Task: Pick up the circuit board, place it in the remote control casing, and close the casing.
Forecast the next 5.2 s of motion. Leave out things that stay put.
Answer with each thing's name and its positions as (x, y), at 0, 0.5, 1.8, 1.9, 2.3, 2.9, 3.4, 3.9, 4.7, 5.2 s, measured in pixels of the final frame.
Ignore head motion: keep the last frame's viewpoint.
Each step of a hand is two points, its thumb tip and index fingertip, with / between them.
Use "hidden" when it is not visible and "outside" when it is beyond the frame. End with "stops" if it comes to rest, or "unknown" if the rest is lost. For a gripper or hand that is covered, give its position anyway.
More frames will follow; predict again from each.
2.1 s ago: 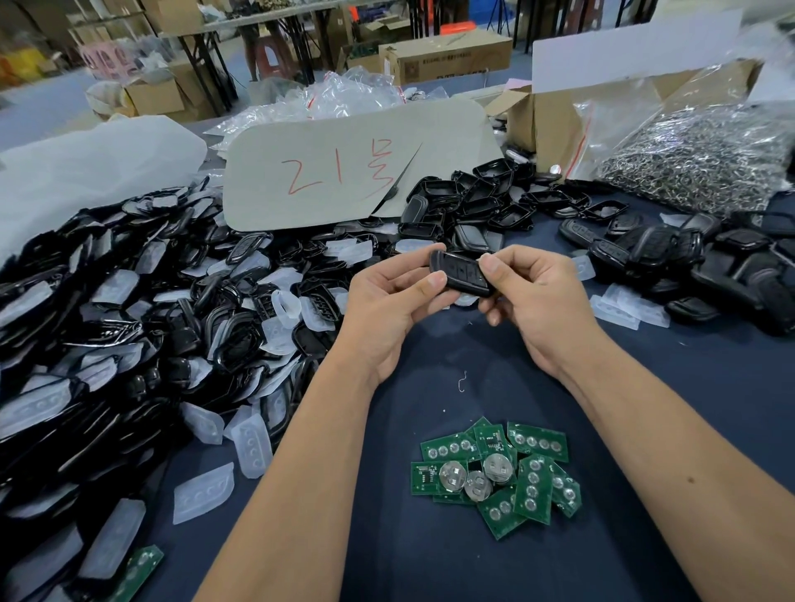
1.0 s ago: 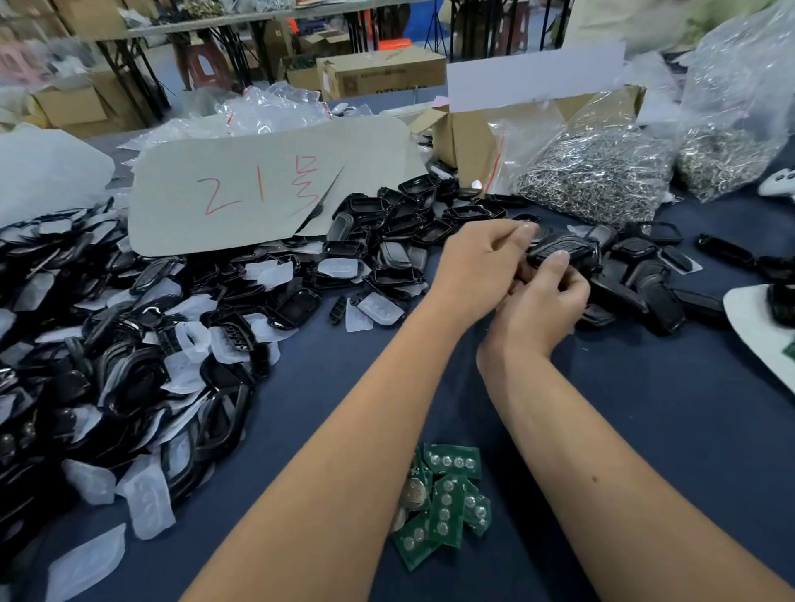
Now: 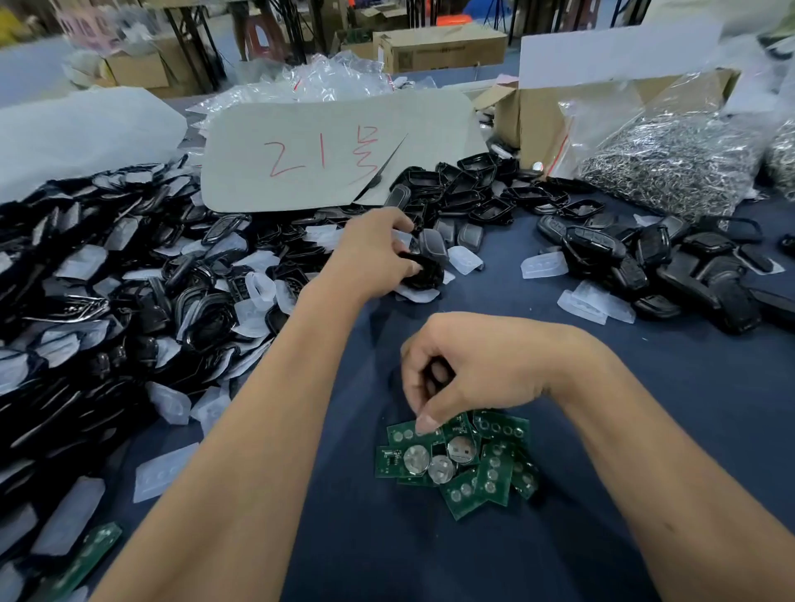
black casing back half: (422, 272) (378, 263) (414, 271) (413, 271) (417, 277) (391, 261) (413, 347) stops
green circuit board: (414, 433) (404, 304) (431, 265) (427, 267) (427, 272) (397, 262) (413, 346) stops
black casing cover with button pad: hidden hidden hidden hidden hidden (419, 287) (426, 264) (425, 243) (438, 256) (432, 264)
left hand: (411, 267)/(410, 230) (367, 276)/(379, 226) (399, 270)/(396, 274) (398, 272)/(395, 275) (404, 273)/(401, 278) (379, 264)/(358, 264) (413, 312)/(423, 310) (413, 257)/(421, 252) (422, 265)/(435, 261) (418, 275)/(429, 262)
right hand: (414, 426)/(421, 414) (410, 314)/(419, 312) (441, 255)/(453, 262) (437, 258)/(450, 261) (437, 263)/(447, 270) (431, 266)/(452, 275) (442, 274)/(434, 266) (430, 267)/(433, 263) (452, 257)/(457, 240) (446, 258)/(442, 239)

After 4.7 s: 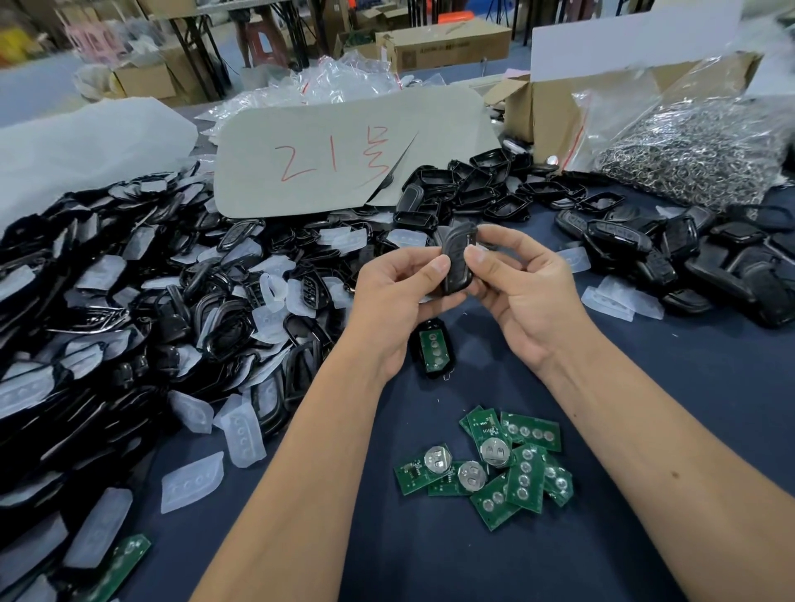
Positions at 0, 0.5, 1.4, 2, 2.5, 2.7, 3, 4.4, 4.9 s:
black casing back half: (432, 348) (432, 348) (434, 354) (422, 281) (416, 265) (415, 265) (414, 263) (438, 255) (453, 262)
green circuit board: (432, 349) (432, 349) (435, 358) (423, 282) (416, 265) (415, 265) (414, 263) (440, 250) hidden
black casing cover with button pad: (457, 256) (451, 264) (479, 244) (471, 248) (454, 264) (455, 261) stops
left hand: (440, 265)/(453, 261) (437, 276)/(448, 261) (451, 339)/(433, 321) (418, 259)/(418, 256) (422, 271)/(410, 257) (419, 271)/(405, 253) (417, 270)/(407, 251) (438, 263)/(433, 269) (455, 288)/(460, 261)
right hand: (472, 256)/(476, 238) (466, 258)/(461, 238) (481, 247)/(484, 217) (480, 251)/(469, 223) (461, 264)/(448, 235) (462, 261)/(449, 233) (464, 261)/(451, 232) (450, 267)/(459, 239) (446, 263)/(466, 237)

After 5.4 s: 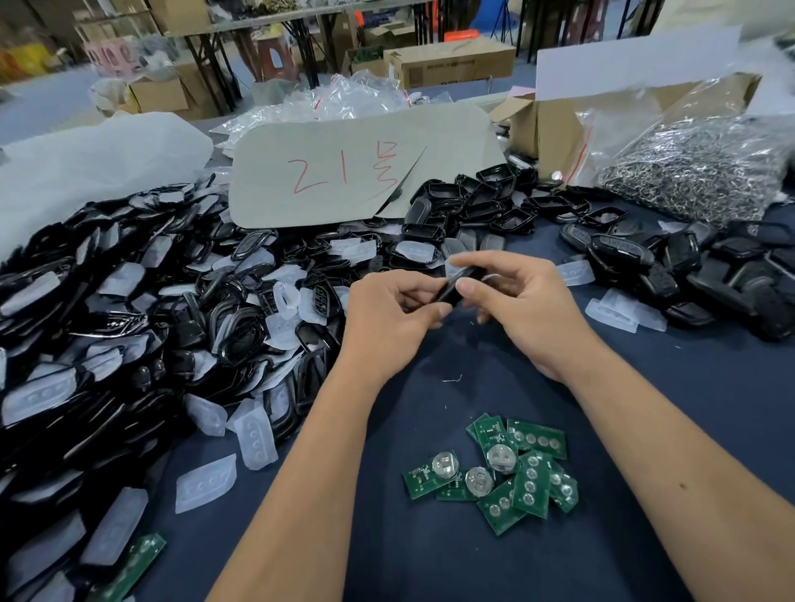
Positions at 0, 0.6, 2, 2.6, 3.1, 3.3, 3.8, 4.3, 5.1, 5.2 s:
black casing back half: (457, 287) (458, 298) (442, 281) (448, 275) (593, 228) (678, 245) (685, 269) stops
black casing cover with button pad: (461, 282) (458, 293) (442, 276) (450, 272) (593, 224) (678, 241) (685, 265) stops
green circuit board: (431, 474) (431, 474) (431, 474) (431, 474) (431, 474) (431, 474) (431, 474) (431, 474) (411, 417) (419, 371)
left hand: (443, 310)/(453, 286) (448, 314)/(442, 269) (453, 301)/(445, 268) (432, 272)/(435, 265) (576, 215)/(560, 214) (657, 226)/(646, 229) (504, 225)/(503, 234) (487, 243)/(503, 250) (398, 271)/(423, 248) (385, 267)/(407, 244)
right hand: (460, 284)/(453, 261) (449, 313)/(445, 292) (464, 272)/(457, 284) (466, 263)/(470, 293) (583, 234)/(557, 263) (641, 251)/(625, 248) (549, 253)/(549, 246) (507, 272)/(508, 269) (423, 409)/(430, 412) (428, 356)/(438, 377)

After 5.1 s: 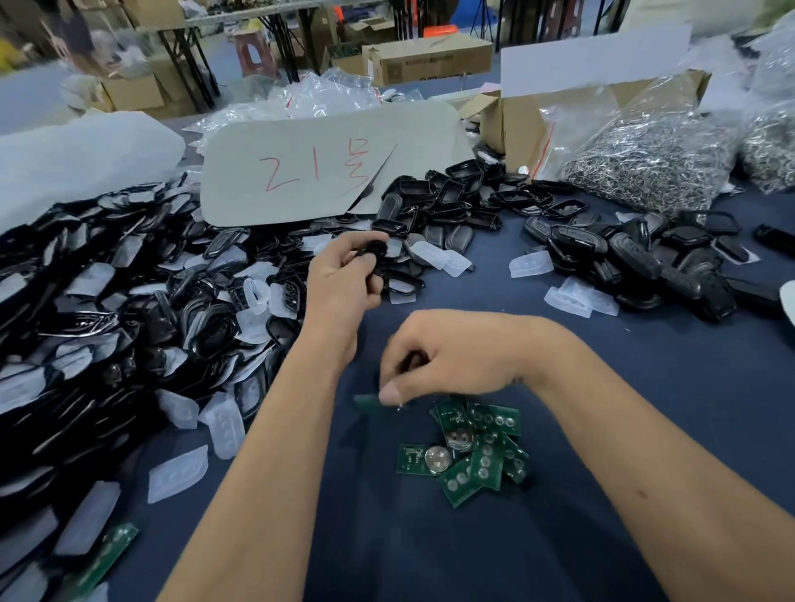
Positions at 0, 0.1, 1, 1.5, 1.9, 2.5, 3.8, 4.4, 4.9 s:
black casing back half: (370, 253) (358, 248) (409, 279) (400, 283) (411, 283) (411, 277) (137, 278) (349, 324) (378, 343)
green circuit board: (376, 403) (384, 359) (440, 253) (417, 276) (421, 279) (418, 278) (162, 281) (356, 328) (381, 344)
black casing cover with button pad: hidden hidden hidden hidden hidden hidden hidden (361, 241) (445, 281)
left hand: (365, 265)/(388, 242) (353, 261)/(372, 239) (388, 271)/(386, 273) (391, 273)/(391, 280) (406, 278)/(395, 282) (407, 287)/(393, 281) (128, 267)/(128, 252) (368, 307)/(376, 298) (392, 283)/(391, 280)
right hand: (387, 395)/(394, 397) (392, 345)/(401, 364) (449, 258)/(451, 250) (430, 271)/(432, 270) (432, 271)/(434, 272) (416, 275)/(449, 272) (240, 235)/(203, 242) (354, 250)/(356, 247) (438, 304)/(442, 273)

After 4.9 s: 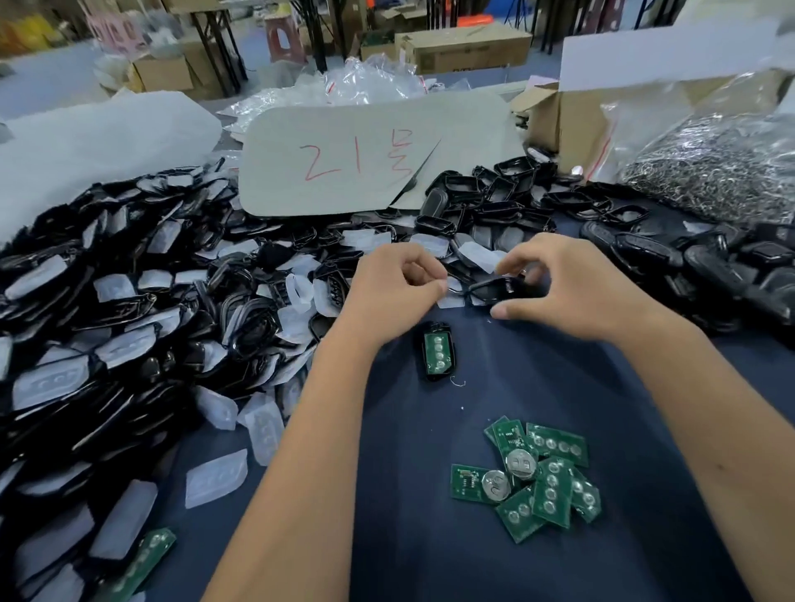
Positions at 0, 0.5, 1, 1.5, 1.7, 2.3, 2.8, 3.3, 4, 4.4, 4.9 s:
black casing cover with button pad: (499, 288) (504, 296) (504, 291) (503, 286) (522, 277) (490, 320) (482, 284) (471, 257) (461, 263) (489, 259) (495, 256)
black casing piece with translucent pad: hidden (503, 304) (501, 299) (501, 296) (483, 367) stops
left hand: (441, 287)/(441, 283) (481, 308)/(476, 286) (482, 306)/(475, 291) (477, 300)/(480, 296) (446, 292)/(470, 296) (461, 301)/(446, 303) (460, 303)/(473, 277) (453, 266)/(450, 269) (452, 270)/(450, 263) (470, 290)/(464, 276) (443, 348)/(435, 314)
right hand: (490, 312)/(495, 278) (502, 315)/(506, 288) (503, 311)/(504, 283) (500, 298)/(510, 298) (505, 292)/(519, 302) (474, 305)/(503, 301) (478, 280)/(500, 272) (481, 260)/(474, 255) (474, 262)/(481, 249) (476, 256)/(481, 249) (518, 240)/(489, 233)

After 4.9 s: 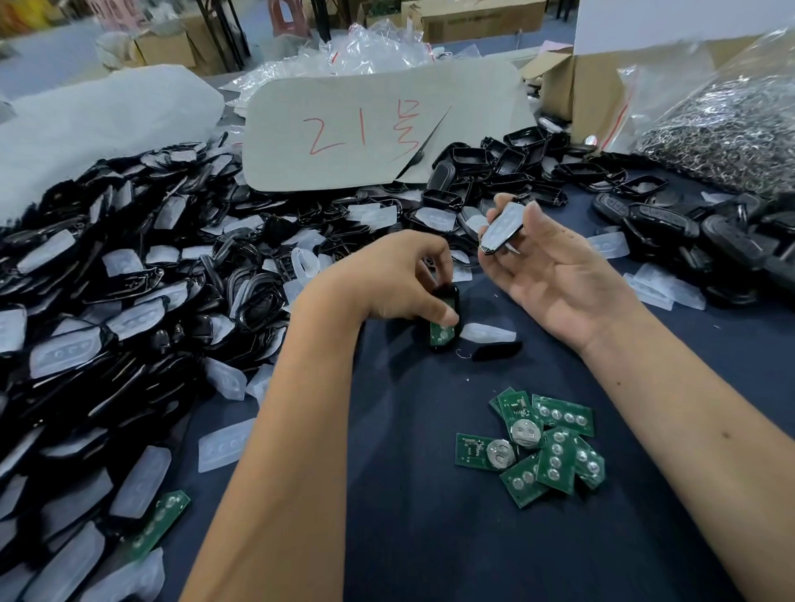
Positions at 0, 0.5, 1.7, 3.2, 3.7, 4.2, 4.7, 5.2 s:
black casing back half: (442, 318) (425, 259) (432, 264) (432, 267) (423, 243) (427, 241) (429, 242) (441, 242)
green circuit board: (442, 329) (430, 264) (427, 252) (432, 265) (425, 244) (428, 243) (429, 243) (442, 243)
black casing cover with button pad: (503, 227) (477, 242) (478, 254) (481, 224) (485, 229) (476, 238) stops
left hand: (449, 321)/(441, 287) (427, 250)/(444, 232) (466, 258)/(461, 267) (463, 240)/(476, 243) (421, 242)/(425, 201) (430, 240)/(419, 232) (431, 242)/(421, 232) (445, 239)/(431, 246)
right hand: (527, 210)/(497, 203) (497, 231)/(475, 216) (495, 231)/(476, 238) (485, 241)/(463, 216) (492, 236)/(476, 215) (483, 245)/(467, 219) (481, 245)/(469, 221) (474, 246)/(471, 226)

